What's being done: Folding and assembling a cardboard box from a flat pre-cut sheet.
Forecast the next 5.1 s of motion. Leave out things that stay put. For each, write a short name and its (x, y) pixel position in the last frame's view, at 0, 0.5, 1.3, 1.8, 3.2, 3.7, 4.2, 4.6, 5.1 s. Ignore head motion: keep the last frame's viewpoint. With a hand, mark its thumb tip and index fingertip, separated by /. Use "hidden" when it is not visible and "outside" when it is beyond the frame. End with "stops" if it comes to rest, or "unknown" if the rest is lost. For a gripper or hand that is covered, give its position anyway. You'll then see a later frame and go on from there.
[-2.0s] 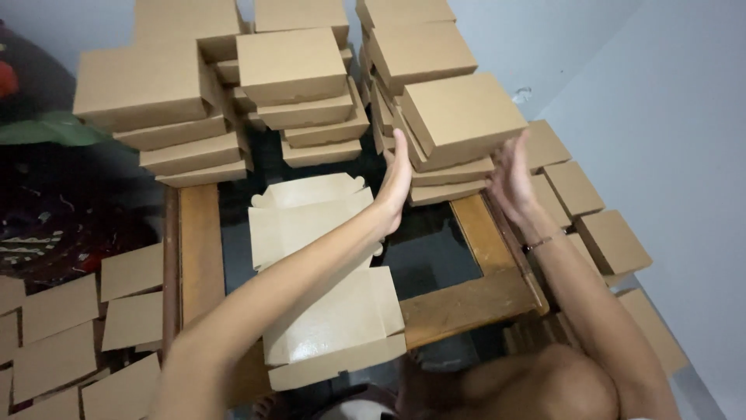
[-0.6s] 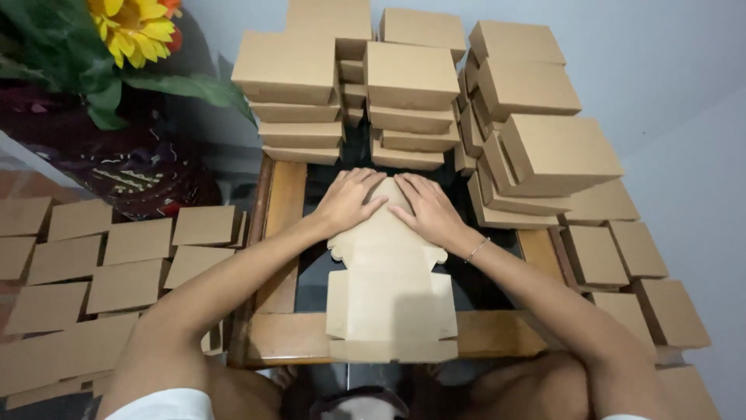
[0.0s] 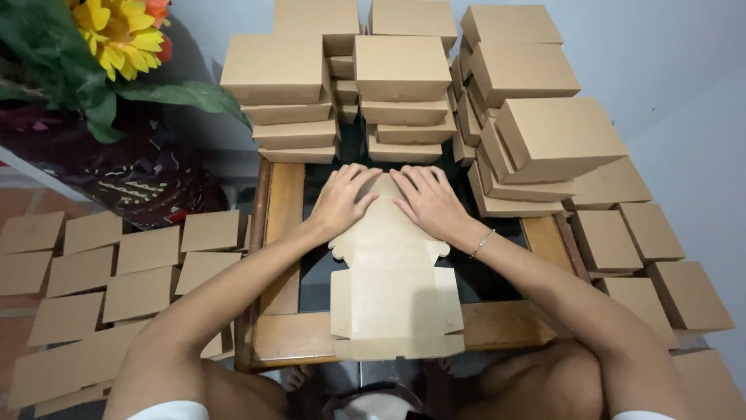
left hand: (376, 197)/(381, 172) (371, 197)/(375, 170) (356, 200)/(360, 180) (351, 198)/(361, 191) (341, 202)/(363, 199) (347, 199)/(361, 200) (349, 198)/(351, 202) (348, 197)/(351, 202) (337, 197)/(346, 200)
right hand: (394, 200)/(392, 170) (403, 192)/(395, 170) (416, 193)/(415, 181) (419, 193)/(415, 195) (430, 200)/(413, 198) (427, 205)/(414, 198) (424, 205)/(413, 203) (402, 208)/(395, 208) (395, 214)/(378, 199)

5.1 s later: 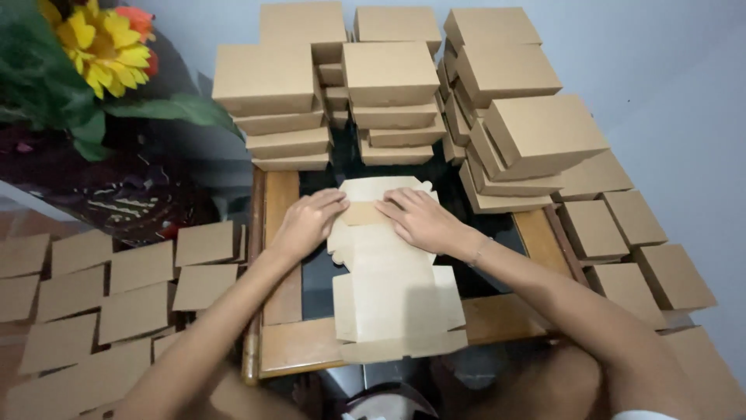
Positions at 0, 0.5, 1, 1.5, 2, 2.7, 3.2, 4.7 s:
left hand: (337, 208)/(346, 210) (337, 212)/(346, 201) (338, 216)/(346, 198) (344, 218)/(352, 201) stops
right hand: (396, 222)/(378, 207) (417, 235)/(408, 206) (411, 240)/(407, 206) (415, 242)/(412, 209) (416, 242)/(412, 207) (419, 240)/(413, 217) (414, 238)/(411, 214) (413, 235)/(410, 215)

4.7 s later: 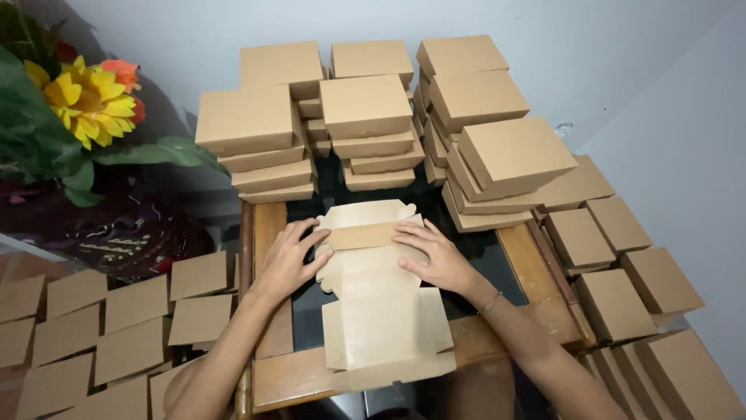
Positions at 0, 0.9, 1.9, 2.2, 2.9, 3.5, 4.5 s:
left hand: (328, 253)/(329, 234) (342, 254)/(347, 231) (338, 253)/(342, 233) (336, 253)/(341, 233) (337, 253)/(340, 234) (356, 250)/(356, 235) (347, 254)/(346, 234)
right hand: (397, 262)/(394, 242) (376, 261)/(367, 233) (380, 255)/(370, 232) (379, 255)/(371, 231) (381, 255)/(371, 232) (376, 257)/(361, 235) (376, 268)/(366, 234)

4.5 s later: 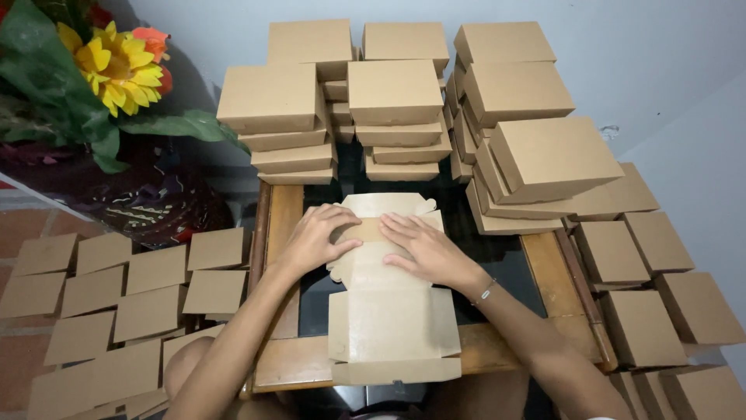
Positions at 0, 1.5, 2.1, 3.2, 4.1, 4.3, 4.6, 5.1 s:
flat pre-cut cardboard sheet: (389, 292) (389, 272) (392, 280) (386, 280) stops
left hand: (358, 245)/(358, 225) (339, 187)/(344, 183) (300, 183)/(372, 207) (388, 269)/(398, 229) (386, 255)/(383, 222) (373, 243)/(370, 210) (364, 233)/(362, 204) (359, 225)/(364, 203)
right hand: (386, 262)/(378, 227) (377, 263)/(380, 244) (368, 288)/(374, 262) (380, 379)/(355, 334) (382, 273)/(381, 222) (391, 268)/(395, 219) (387, 267)/(395, 221) (353, 277)/(347, 231)

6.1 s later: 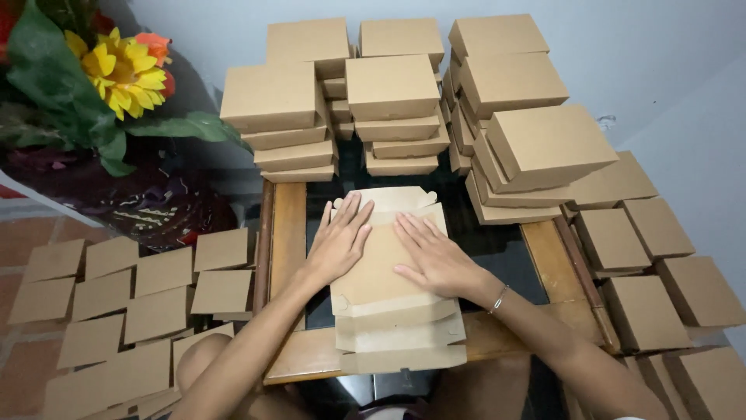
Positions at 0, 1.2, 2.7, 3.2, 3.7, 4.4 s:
left hand: (368, 226)/(372, 202) (384, 271)/(387, 224) (339, 279)/(350, 227) (330, 212)/(327, 235) (360, 208)/(352, 236) (392, 235)/(396, 217)
right hand: (397, 271)/(393, 224) (407, 248)/(394, 224) (435, 281)/(410, 223) (417, 230)/(424, 220) (391, 268)/(394, 237) (421, 263)/(415, 249)

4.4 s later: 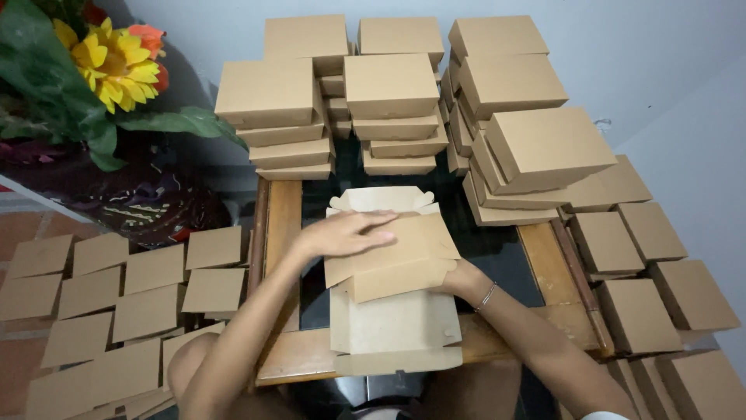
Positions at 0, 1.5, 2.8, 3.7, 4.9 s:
left hand: (390, 236)/(394, 218) (383, 249)/(391, 217) (369, 256)/(350, 188) (360, 261)/(359, 201) (367, 248)/(364, 224)
right hand: (418, 264)/(413, 249) (415, 257)/(404, 219) (385, 262)/(373, 225) (364, 251)/(347, 224) (421, 213)/(408, 200)

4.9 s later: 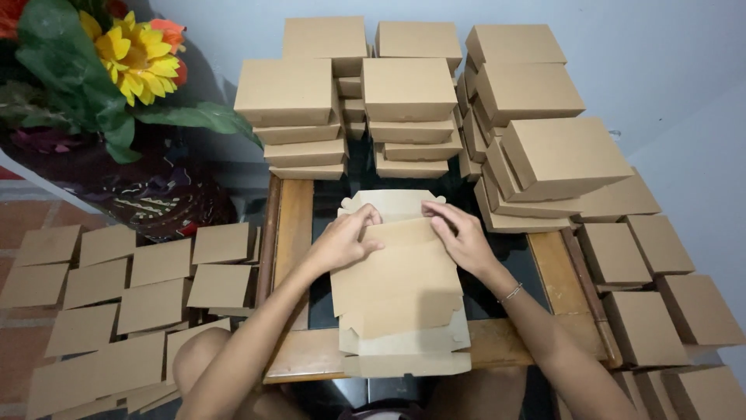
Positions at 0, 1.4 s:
flat pre-cut cardboard sheet: (396, 278) (417, 228)
left hand: (378, 251)/(375, 227) (336, 200)/(370, 196)
right hand: (434, 218)/(421, 205) (446, 228)/(447, 235)

